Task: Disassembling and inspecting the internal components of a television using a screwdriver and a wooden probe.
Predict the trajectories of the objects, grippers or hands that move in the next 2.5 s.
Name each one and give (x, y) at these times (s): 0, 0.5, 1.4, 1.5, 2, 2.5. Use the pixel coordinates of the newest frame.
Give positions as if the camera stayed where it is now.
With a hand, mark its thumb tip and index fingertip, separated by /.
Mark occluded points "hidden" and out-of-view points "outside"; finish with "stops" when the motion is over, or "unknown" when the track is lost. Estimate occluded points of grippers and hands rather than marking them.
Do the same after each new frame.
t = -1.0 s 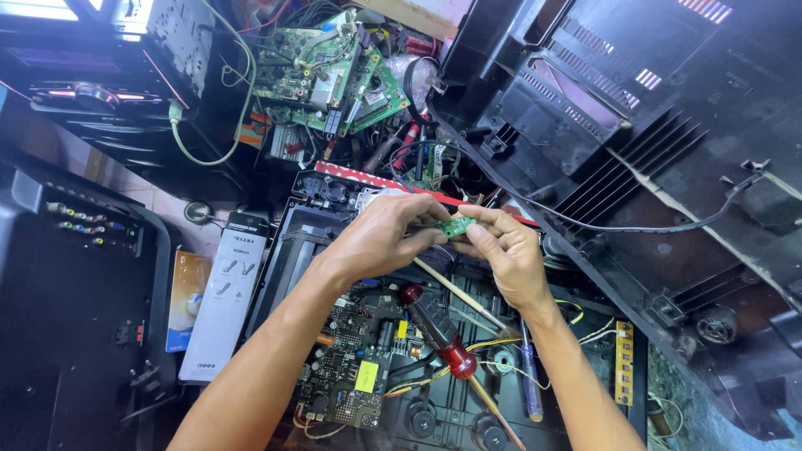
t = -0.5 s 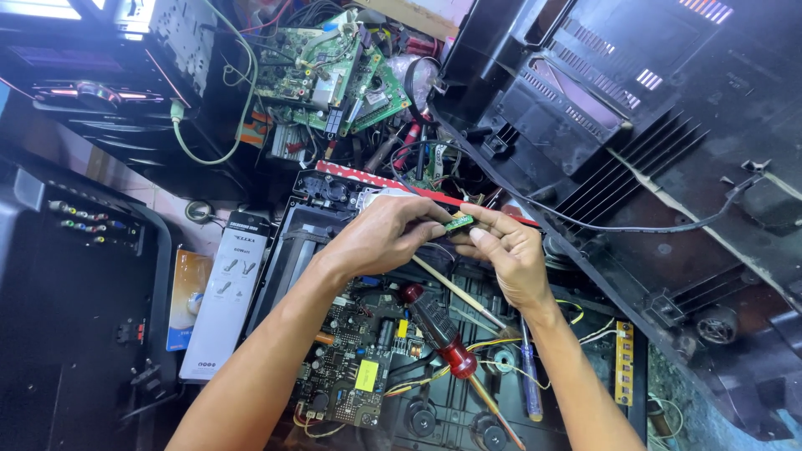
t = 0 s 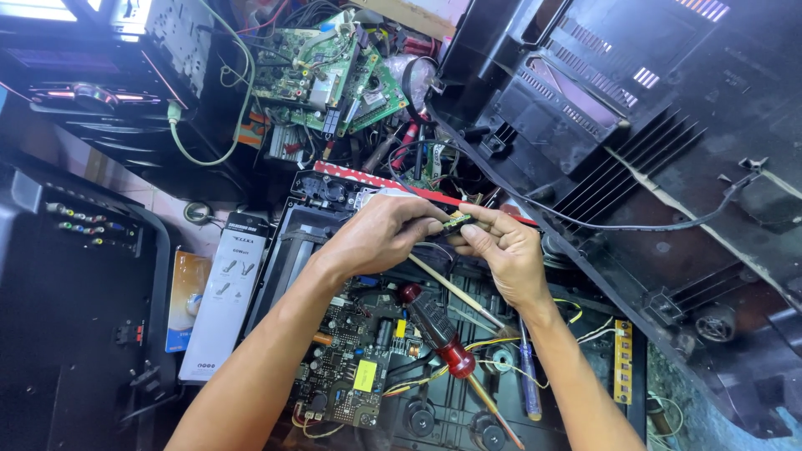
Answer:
small green circuit board: (456, 222) (455, 221) (440, 215) (441, 213) (416, 185) (419, 187)
small black plastic sensor holder: (457, 229) (458, 230) (456, 230) (455, 228) (473, 218) (466, 219)
left hand: (436, 219)/(448, 219) (438, 219)/(448, 221) (436, 231)/(444, 216) (434, 227)/(442, 216) (422, 210)/(432, 177) (426, 212)/(437, 181)

